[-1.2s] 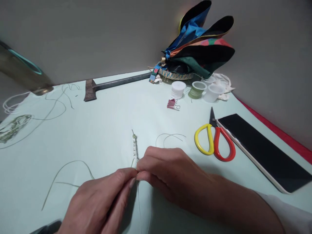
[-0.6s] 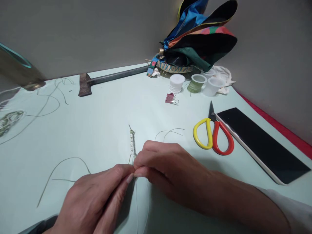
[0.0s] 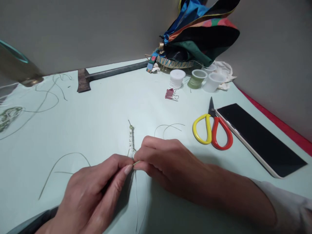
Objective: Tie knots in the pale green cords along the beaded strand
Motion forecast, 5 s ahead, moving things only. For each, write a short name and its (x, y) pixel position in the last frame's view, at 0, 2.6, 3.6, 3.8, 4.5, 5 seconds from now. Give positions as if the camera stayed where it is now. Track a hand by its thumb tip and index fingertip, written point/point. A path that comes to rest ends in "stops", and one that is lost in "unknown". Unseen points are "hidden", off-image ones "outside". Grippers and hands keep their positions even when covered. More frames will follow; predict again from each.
left hand: (126, 172)/(133, 176) (124, 167)/(123, 170) (132, 162)/(134, 161) (131, 161)/(134, 162) (127, 162)/(134, 162) unknown
right hand: (136, 164)/(143, 174) (142, 169)/(145, 186) (141, 162)/(140, 171) (142, 161)/(140, 171) (146, 158)/(143, 169) (143, 160)/(144, 171)

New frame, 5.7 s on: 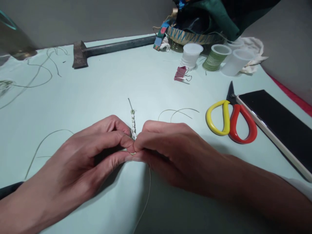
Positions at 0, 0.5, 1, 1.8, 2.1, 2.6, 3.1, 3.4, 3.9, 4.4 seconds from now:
beaded strand with pale green cords: (134, 135) (137, 127) (137, 136) (136, 135) (137, 134) (138, 135) (137, 134) (135, 135) (133, 134) (134, 133)
left hand: (131, 150)/(138, 157) (144, 171)/(145, 138) (100, 178)/(112, 173) (126, 156)/(127, 167) (123, 164)/(129, 152) (127, 161)/(137, 152) (122, 144)/(128, 142) (115, 128)/(122, 128) (117, 118)/(119, 118) (112, 118)/(113, 118)
right hand: (138, 152)/(141, 166) (137, 155)/(147, 169) (135, 153)/(142, 165) (143, 157)/(147, 174) (154, 161)/(150, 175) (153, 155)/(156, 174) (159, 164)/(154, 179) (163, 171)/(164, 177) (170, 167)/(168, 172) (165, 163)/(170, 169)

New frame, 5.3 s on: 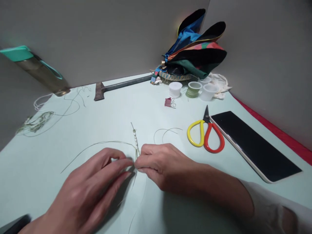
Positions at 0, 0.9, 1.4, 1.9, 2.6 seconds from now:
right hand: (143, 167)/(148, 177) (151, 169)/(146, 175) (152, 163)/(148, 172) (145, 148)/(147, 158) (141, 169)/(145, 170)

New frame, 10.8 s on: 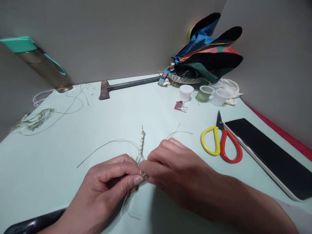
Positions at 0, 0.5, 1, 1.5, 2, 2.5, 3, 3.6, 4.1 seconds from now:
beaded strand with pale green cords: (141, 156) (140, 153) (140, 153) (142, 153) (144, 145) (142, 153) (139, 151) (140, 152) (143, 152)
left hand: (142, 173)/(148, 189) (141, 175)/(144, 193) (141, 170)/(147, 184) (140, 169)/(150, 174) (143, 171)/(147, 178) (144, 172)/(146, 187) (142, 170)/(143, 186) (143, 171)/(143, 188) (142, 173)/(143, 184)
right hand: (155, 169)/(143, 174) (148, 167)/(146, 176) (157, 168)/(144, 178) (154, 163)/(144, 166) (156, 167)/(144, 165) (156, 174)/(155, 178) (167, 169)/(159, 184) (174, 187)/(183, 199) (169, 162)/(175, 173)

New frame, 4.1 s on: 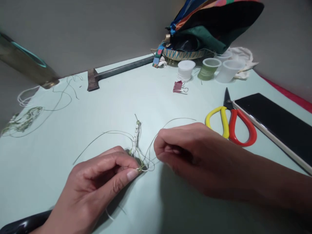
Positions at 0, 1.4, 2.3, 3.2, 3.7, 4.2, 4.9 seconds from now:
beaded strand with pale green cords: (136, 144) (132, 145) (138, 145) (135, 148) (137, 150) (140, 146) (142, 143)
left hand: (137, 167)/(139, 179) (134, 165)/(134, 170) (122, 182)/(135, 169) (131, 173)/(144, 177) (123, 210)/(149, 194) (112, 177)/(134, 170) (124, 156)/(134, 153)
right hand: (168, 153)/(175, 165) (184, 180)/(184, 201) (166, 109)/(166, 114) (189, 143)/(186, 147) outside (216, 199)/(196, 220) (161, 142)/(162, 151)

